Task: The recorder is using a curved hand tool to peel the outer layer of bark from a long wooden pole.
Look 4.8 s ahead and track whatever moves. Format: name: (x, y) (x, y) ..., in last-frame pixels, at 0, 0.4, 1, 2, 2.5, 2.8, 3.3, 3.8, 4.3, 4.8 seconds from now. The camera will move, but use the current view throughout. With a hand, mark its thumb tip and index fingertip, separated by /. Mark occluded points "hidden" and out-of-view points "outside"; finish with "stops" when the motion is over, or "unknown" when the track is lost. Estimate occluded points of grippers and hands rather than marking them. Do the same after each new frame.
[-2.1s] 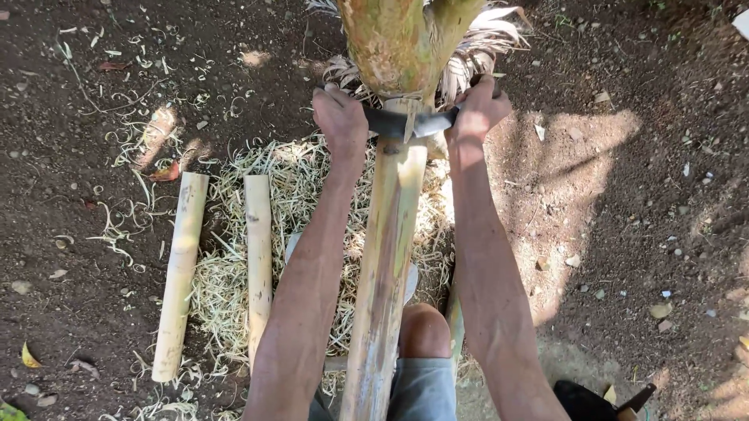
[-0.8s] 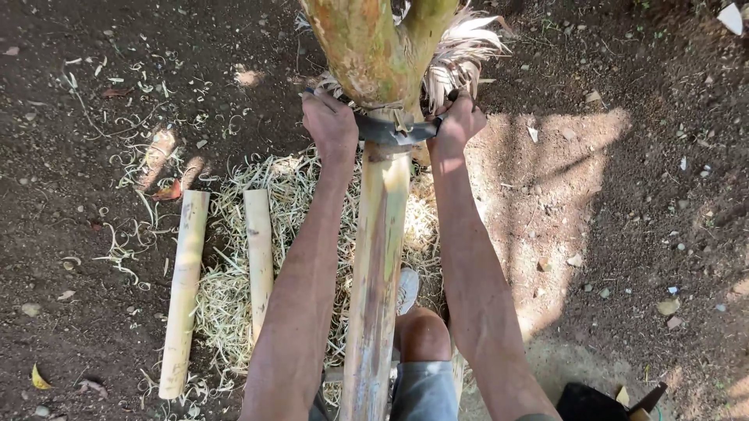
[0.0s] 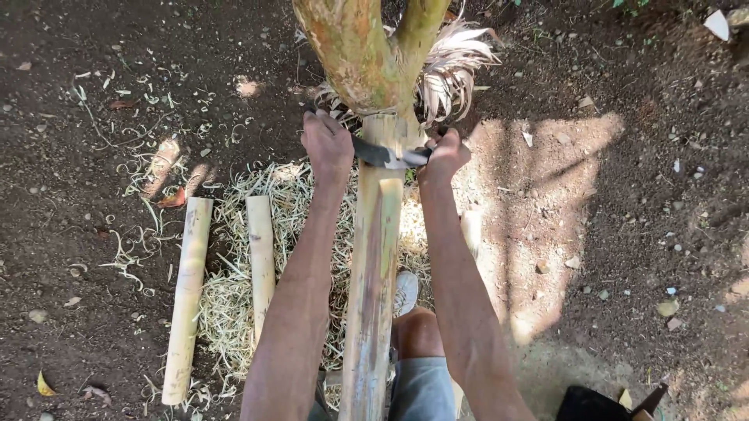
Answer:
curved dark sickle: (390, 158) (395, 136) (392, 157) (395, 147) (375, 214) (374, 230) (392, 180) (395, 141) (398, 124) (396, 144)
long partly peeled bamboo pole: (371, 285) (371, 285) (371, 285) (371, 285) (373, 306) (373, 301) (382, 282) stops
left hand: (325, 108)/(333, 125) (326, 93)/(332, 107) (324, 113)/(332, 126) (325, 111)/(334, 126) (397, 347)/(346, 294) (379, 338)/(365, 299) (320, 181)/(335, 186) (328, 107)/(340, 122) (336, 108)/(335, 117) (327, 114)/(339, 130)
right hand: (447, 131)/(444, 130) (455, 102)/(446, 104) (443, 123)/(437, 126) (453, 99)/(447, 105) (440, 168)/(433, 171) (438, 172)/(433, 174) (466, 132)/(463, 135) (470, 99)/(468, 100) (471, 72)/(463, 80) (469, 93)/(468, 98)

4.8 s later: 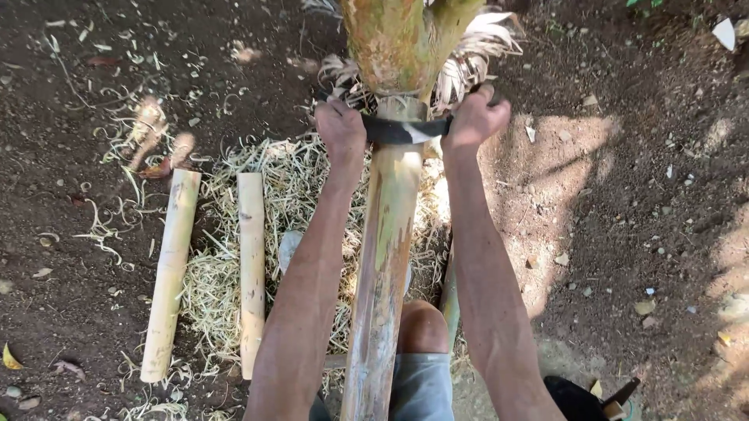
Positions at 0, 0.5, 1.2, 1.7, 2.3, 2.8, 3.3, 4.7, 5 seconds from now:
curved dark sickle: (405, 132) (407, 106) (408, 129) (409, 111) (408, 127) (406, 113) (408, 142) (420, 110) (416, 114)
left hand: (336, 96)/(347, 114) (336, 78)/(337, 94) (341, 83)/(350, 104) (340, 76)/(347, 91) (344, 76)/(348, 90) (335, 69)/(349, 85) (353, 79)/(350, 90) (356, 68)/(363, 79) (351, 68)/(359, 77)
right hand: (483, 85)/(481, 91) (483, 60)/(472, 68) (479, 92)/(477, 99) (473, 80)/(472, 89) (471, 94)/(466, 99) (469, 63)/(458, 65) (453, 125)/(450, 121) (478, 65)/(469, 72) (469, 72)/(462, 73)

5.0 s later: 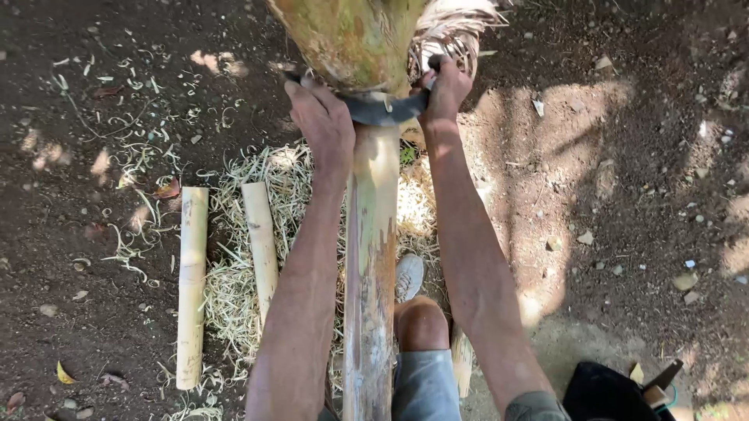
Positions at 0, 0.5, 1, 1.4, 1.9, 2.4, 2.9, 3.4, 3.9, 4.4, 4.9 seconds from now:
curved dark sickle: (386, 112) (383, 122) (421, 278) (414, 285) (416, 258) (381, 170) (387, 146) (382, 121) (382, 143) (374, 124) (375, 153)
long partly peeled bamboo pole: (370, 267) (370, 267) (363, 317) (383, 341) (379, 319) (379, 295) stops
left hand: (306, 74)/(317, 83) (303, 95)/(318, 101) outside/(342, 369) outside/(398, 395) (397, 419)/(390, 382) (297, 185)/(319, 196) (318, 131)/(330, 145) (305, 102)/(315, 114) (310, 129)/(318, 137) (292, 108)/(308, 122) (294, 125)/(309, 143)
right hand: (439, 58)/(432, 60) (441, 61)/(435, 69) (470, 255)/(462, 252) (465, 267)/(458, 267) (468, 236)/(463, 236) (464, 109)/(460, 112) (469, 80)/(469, 78) (467, 46)/(456, 57) (458, 63)/(451, 67) (456, 50)/(448, 64) (440, 103)/(443, 102)

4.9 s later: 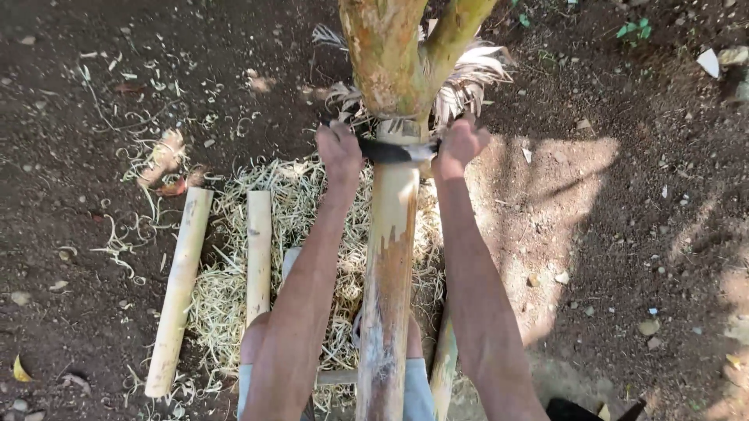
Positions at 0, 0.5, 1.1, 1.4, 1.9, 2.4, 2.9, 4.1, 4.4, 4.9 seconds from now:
curved dark sickle: (400, 152) (401, 136) (403, 152) (402, 150) (404, 131) (401, 151) (405, 131) (408, 129) (409, 119) (402, 153)
left hand: (337, 115)/(346, 133) (338, 102)/(345, 119) (342, 116)/(351, 131) (342, 114)/(349, 132) (340, 96)/(346, 114) (342, 114)/(346, 133) (345, 87)/(351, 106) (353, 86)/(357, 99) (349, 82)/(356, 97) (348, 105)/(351, 117)
right hand: (461, 118)/(463, 118) (471, 96)/(464, 99) (463, 124)/(468, 123) (470, 115)/(469, 121) (468, 89)/(460, 92) (465, 125)/(462, 130) (473, 100)/(466, 106) (463, 100)/(454, 101) (458, 93)/(451, 91) (455, 125)/(448, 126)

